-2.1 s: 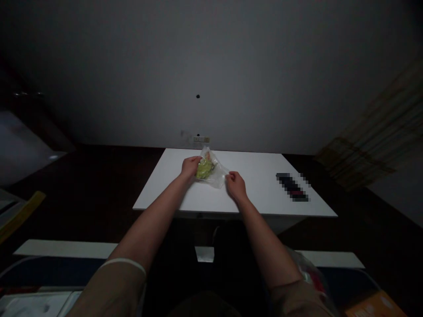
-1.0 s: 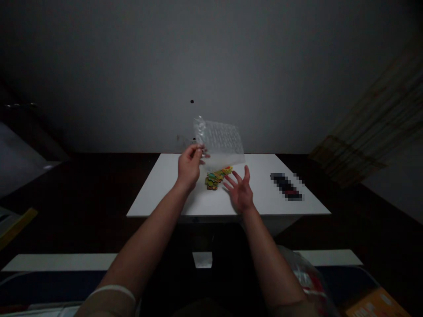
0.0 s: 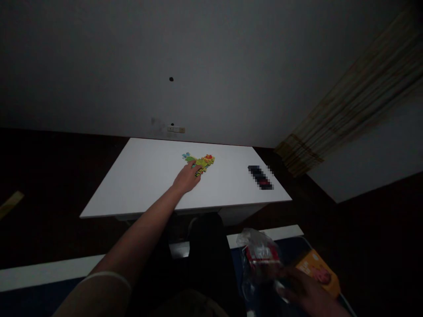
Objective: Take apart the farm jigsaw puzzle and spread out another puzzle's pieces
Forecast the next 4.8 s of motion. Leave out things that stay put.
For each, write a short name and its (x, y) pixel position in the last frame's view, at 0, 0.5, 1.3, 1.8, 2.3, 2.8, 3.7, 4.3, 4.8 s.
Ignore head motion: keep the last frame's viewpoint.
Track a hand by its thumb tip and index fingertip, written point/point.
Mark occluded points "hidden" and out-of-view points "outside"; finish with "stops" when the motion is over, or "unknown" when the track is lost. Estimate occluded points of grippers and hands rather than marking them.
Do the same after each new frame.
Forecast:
bunch of colorful jigsaw pieces: (200, 164) (194, 168) (185, 171) (189, 169) stops
left hand: (199, 176)/(202, 167) (178, 178)/(183, 170) (177, 162)/(179, 157) (180, 169)/(180, 162) (179, 161)/(177, 157) (178, 157)/(175, 153) (174, 157)/(174, 154) (176, 166)/(175, 161) (172, 159)/(169, 156)

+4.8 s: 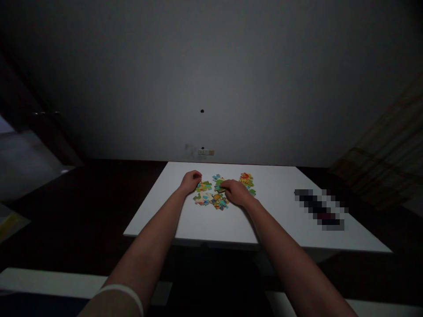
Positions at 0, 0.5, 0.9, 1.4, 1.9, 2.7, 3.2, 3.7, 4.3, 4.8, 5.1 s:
left hand: (203, 179)/(201, 177) (194, 171)/(194, 169) (195, 190)/(195, 177) (197, 188)/(197, 179) (200, 180)/(197, 177) (204, 179)/(200, 173) (207, 179)/(206, 176) (196, 191)/(199, 181) (193, 190)/(195, 184) (194, 189)/(197, 183) (197, 189)/(199, 180)
right hand: (226, 191)/(219, 188) (215, 181)/(214, 175) (220, 186)/(215, 178) (224, 187)/(217, 173) (223, 184)/(218, 176) (227, 176)/(224, 171) (214, 183)/(210, 174) (223, 181)/(221, 180) (217, 182)/(215, 179) (209, 189)/(204, 185) (212, 188)/(208, 183)

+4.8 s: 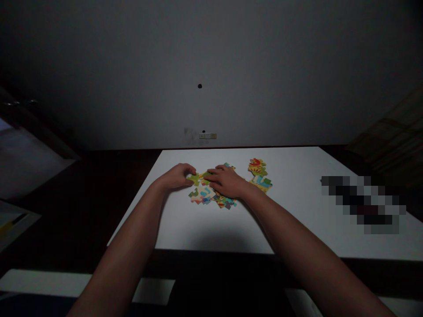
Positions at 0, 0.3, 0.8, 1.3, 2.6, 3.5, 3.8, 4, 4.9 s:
left hand: (192, 183)/(195, 175) (196, 183)/(197, 171) (198, 184)/(197, 175) (195, 182)/(197, 175) (188, 184)/(194, 176) (189, 187)/(196, 175) (189, 187)/(197, 178) (192, 183)/(198, 174) (192, 173)/(196, 161)
right hand: (210, 183)/(203, 178) (214, 181)/(209, 174) (209, 182)/(202, 177) (216, 186)/(209, 177) (259, 174)/(253, 165) (263, 157)/(261, 157) (263, 158)/(262, 159) (262, 160)/(261, 160) (267, 174)/(263, 165)

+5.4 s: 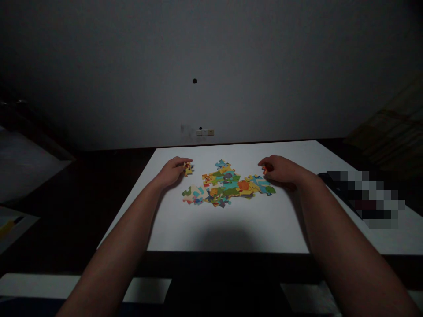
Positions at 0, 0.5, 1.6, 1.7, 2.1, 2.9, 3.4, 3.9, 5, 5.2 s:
blue and cream jigsaw piece: hidden hidden hidden hidden (198, 201) (199, 203) (202, 210) stops
left hand: (184, 168)/(192, 162) (187, 174)/(195, 171) (197, 204)/(203, 188) (196, 202)/(200, 189) (196, 198)/(198, 190) (193, 193)/(193, 185) (192, 191)/(193, 186) (187, 194)/(193, 185) (182, 182)/(190, 175) (182, 183)/(190, 177)
right hand: (268, 175)/(259, 166) (252, 173)/(247, 167) (246, 170)/(242, 159) (247, 170)/(246, 163) (248, 165)/(246, 158) (247, 169)/(247, 168) stops

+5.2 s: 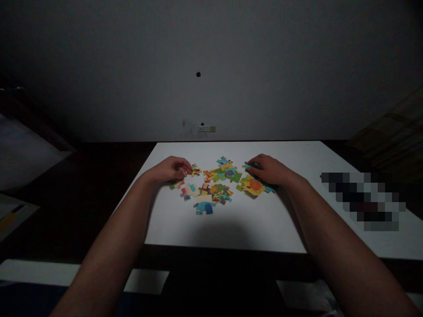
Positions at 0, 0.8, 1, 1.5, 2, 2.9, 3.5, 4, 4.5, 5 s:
bunch of colorful jigsaw pieces: (227, 182) (230, 185) (230, 185) (230, 186) (230, 185) (233, 191) stops
blue and cream jigsaw piece: (204, 205) (204, 205) (204, 205) (204, 205) (204, 205) (203, 215) (236, 226) (235, 222) stops
yellow and blue jigsaw piece: hidden (232, 174) (236, 175) (239, 171) (236, 174) (234, 207) (246, 205) (243, 206) (244, 205) (251, 203)
left hand: (183, 178)/(191, 172) (213, 184)/(219, 179) (211, 184)/(216, 178) (210, 182)/(219, 171) (206, 176)/(211, 176) (203, 232)/(208, 220) (237, 239)/(241, 222) (201, 219)/(206, 210) (191, 221)/(198, 212) (208, 218)/(207, 198)
right hand: (248, 168)/(247, 166) (233, 180)/(227, 169) (237, 181)/(231, 168) (237, 176)/(230, 165) (237, 179)/(228, 170) (243, 213)/(229, 199) (252, 208)/(245, 196) (251, 207)/(240, 198) (253, 206)/(242, 196) (261, 205)/(250, 193)

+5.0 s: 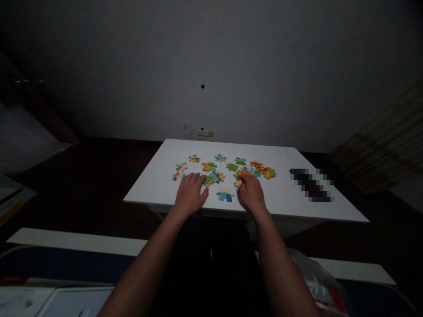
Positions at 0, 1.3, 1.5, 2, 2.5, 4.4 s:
left hand: (206, 189)/(206, 177) (218, 183)/(215, 172) (211, 182)/(208, 171) (204, 171)/(198, 170) (205, 184)/(199, 173) unknown
right hand: (244, 184)/(238, 177) (240, 185)/(234, 181) (240, 185)/(234, 182) (241, 184)/(234, 181) (239, 183)/(234, 181) (235, 187)/(231, 184)

